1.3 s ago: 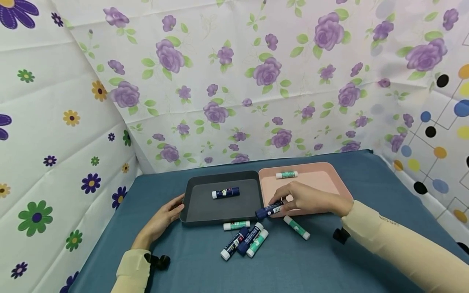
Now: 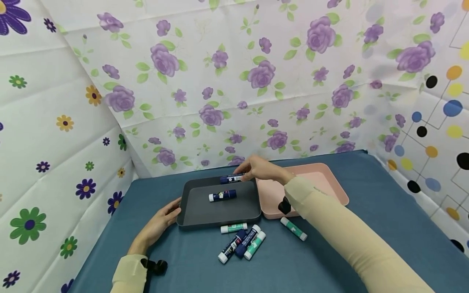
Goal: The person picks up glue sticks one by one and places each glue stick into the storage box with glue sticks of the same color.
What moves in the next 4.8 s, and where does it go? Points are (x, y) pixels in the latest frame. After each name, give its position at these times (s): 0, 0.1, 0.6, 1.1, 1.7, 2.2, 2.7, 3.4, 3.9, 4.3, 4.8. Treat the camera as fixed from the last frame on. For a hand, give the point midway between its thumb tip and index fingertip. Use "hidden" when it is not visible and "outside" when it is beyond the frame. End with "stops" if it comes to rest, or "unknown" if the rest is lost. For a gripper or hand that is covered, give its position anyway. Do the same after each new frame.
dark blue glue stick: (233, 178) (232, 178) (226, 181) (224, 180) (223, 182) (223, 181) (222, 184) (224, 187) stops
right hand: (234, 176) (233, 176) (227, 178) (224, 177) (224, 179) (224, 178) (223, 181) (224, 184) stops

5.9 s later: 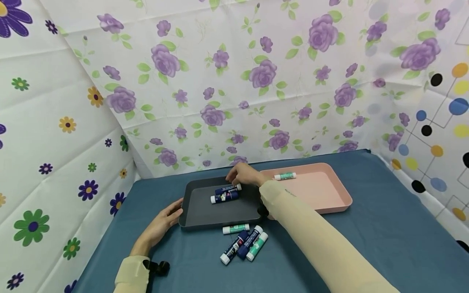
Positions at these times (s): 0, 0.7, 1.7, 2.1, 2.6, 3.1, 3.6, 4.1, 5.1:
green and white glue stick: (257, 246) (257, 246) (257, 246) (257, 246) (257, 246) (257, 246) (257, 246) (260, 248) (262, 231)
right hand: (228, 181) (231, 178) (245, 188) (249, 194) (254, 205) (257, 224) (257, 235) (259, 242) (260, 228)

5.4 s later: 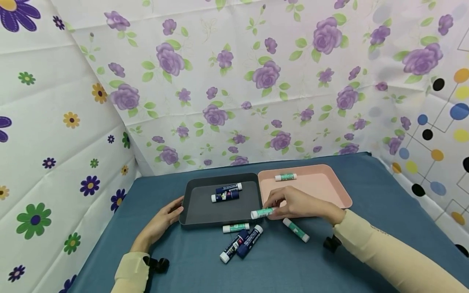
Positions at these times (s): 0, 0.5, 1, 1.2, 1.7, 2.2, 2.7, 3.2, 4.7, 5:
green and white glue stick: (264, 212) (270, 193) (276, 178) (278, 175) (283, 170) (289, 171) (293, 177) (295, 180) stops
right hand: (263, 211) (269, 193) (276, 178) (277, 174) (282, 170) (288, 171) (292, 175) (295, 177) (294, 173) (292, 172)

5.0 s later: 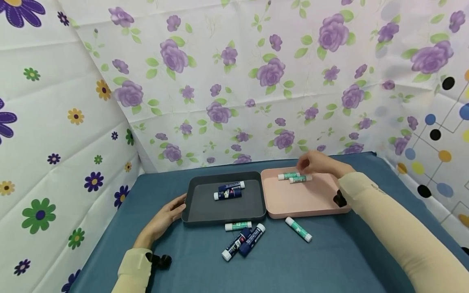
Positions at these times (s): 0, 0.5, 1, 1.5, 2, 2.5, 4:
right hand: (295, 171) (285, 176) (273, 189) (262, 205) (258, 220) (257, 226) (258, 237)

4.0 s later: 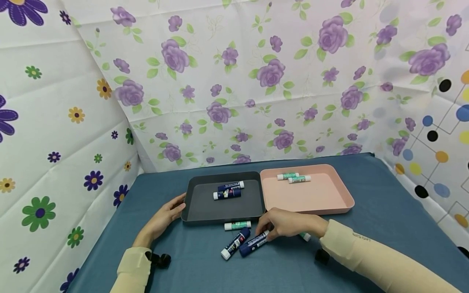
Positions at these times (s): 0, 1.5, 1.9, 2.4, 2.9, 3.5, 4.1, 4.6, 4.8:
dark blue glue stick: (255, 243) (246, 203) (244, 198) (239, 190) (231, 184) (226, 183) (226, 191) (228, 196) (229, 196)
right hand: (257, 236) (249, 198) (248, 194) (243, 187) (235, 181) (229, 179) (229, 186) (231, 190) (232, 190)

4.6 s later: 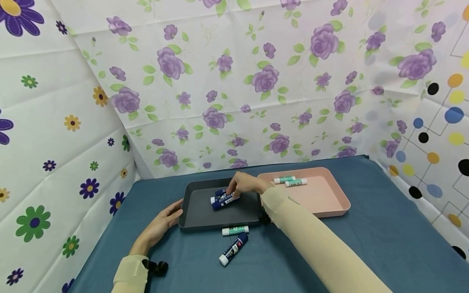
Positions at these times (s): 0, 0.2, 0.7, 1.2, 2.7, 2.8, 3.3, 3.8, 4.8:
right hand: (228, 195) (229, 195) (232, 195) (234, 196) (239, 196) (240, 198) (243, 203) (261, 207) (291, 223)

